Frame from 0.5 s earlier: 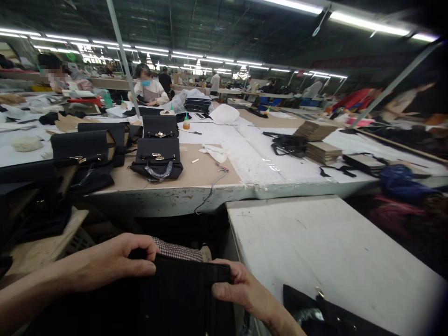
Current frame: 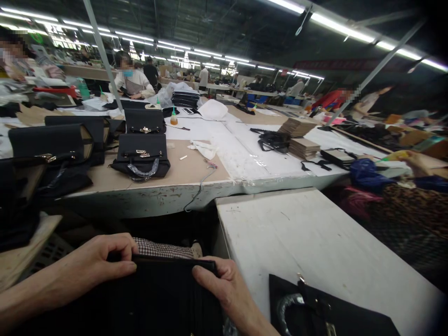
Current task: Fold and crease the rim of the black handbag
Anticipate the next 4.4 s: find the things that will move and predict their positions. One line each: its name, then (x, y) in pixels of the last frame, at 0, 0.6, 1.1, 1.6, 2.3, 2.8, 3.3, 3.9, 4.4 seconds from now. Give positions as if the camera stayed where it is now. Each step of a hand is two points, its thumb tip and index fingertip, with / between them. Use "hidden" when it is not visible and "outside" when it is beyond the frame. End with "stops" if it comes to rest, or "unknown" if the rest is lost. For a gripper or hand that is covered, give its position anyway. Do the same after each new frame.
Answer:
black handbag with gold clasp: (154, 301) (142, 308) (151, 313) (146, 316) (135, 322) (125, 326) (126, 326) (120, 327) (129, 326)
left hand: (137, 265)/(121, 270) (141, 262)/(126, 269) (145, 269)/(130, 271) (136, 285)/(121, 284) (130, 288)/(128, 281) (109, 285)/(97, 293) (112, 281)/(94, 290) (80, 310)/(82, 293) (91, 306)/(94, 296)
right hand: (195, 268)/(193, 281) (198, 270)/(202, 288) (177, 279)/(191, 286) (180, 287)/(170, 288) (134, 304)/(130, 286) (137, 300)/(117, 288) (133, 298)/(119, 289) (121, 286)/(120, 288) (131, 280)/(120, 262)

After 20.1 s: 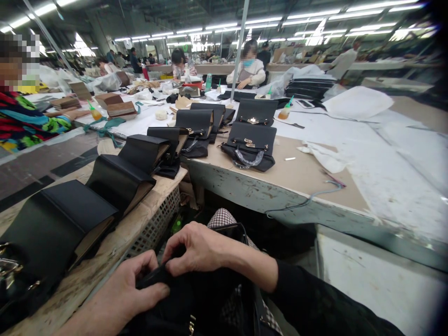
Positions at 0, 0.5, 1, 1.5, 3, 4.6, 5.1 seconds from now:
black handbag with gold clasp: (195, 301) (196, 294) (200, 291) (210, 264) (253, 300) (276, 304) (273, 302)
left hand: (167, 286)/(151, 281) (164, 276)/(162, 283) (172, 275)/(162, 281) (179, 257)/(170, 256) (197, 251)/(224, 251) unknown
right hand: (170, 271)/(163, 266) (180, 264)/(176, 257) (175, 265)/(175, 258) (219, 230)/(214, 226) outside/(311, 310) outside/(305, 309) (329, 323)/(311, 326)

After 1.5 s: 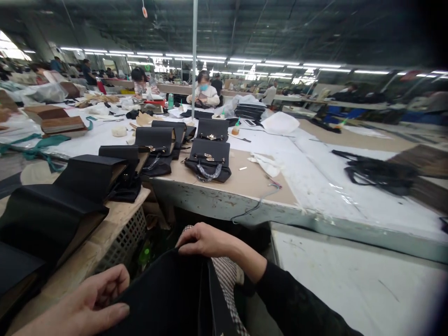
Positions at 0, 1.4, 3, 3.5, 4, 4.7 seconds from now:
black handbag with gold clasp: (171, 299) (210, 328) (233, 322) (230, 321) (222, 323) (217, 318)
left hand: (132, 304)/(121, 306) (150, 289)/(183, 279) unknown
right hand: (181, 253)/(177, 250) outside/(261, 314) (278, 335)/(257, 315) (274, 323)/(263, 331) (268, 320)/(266, 326) (229, 293)/(247, 302)

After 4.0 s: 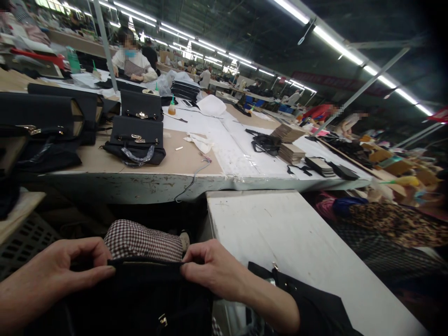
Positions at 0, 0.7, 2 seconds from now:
black handbag with gold clasp: (143, 302) (135, 303) (123, 306)
left hand: (117, 263)/(96, 275) (119, 265)/(101, 271) (69, 285)/(68, 287)
right hand: (186, 274)/(185, 279) (148, 272)/(165, 271) (123, 269)/(136, 276)

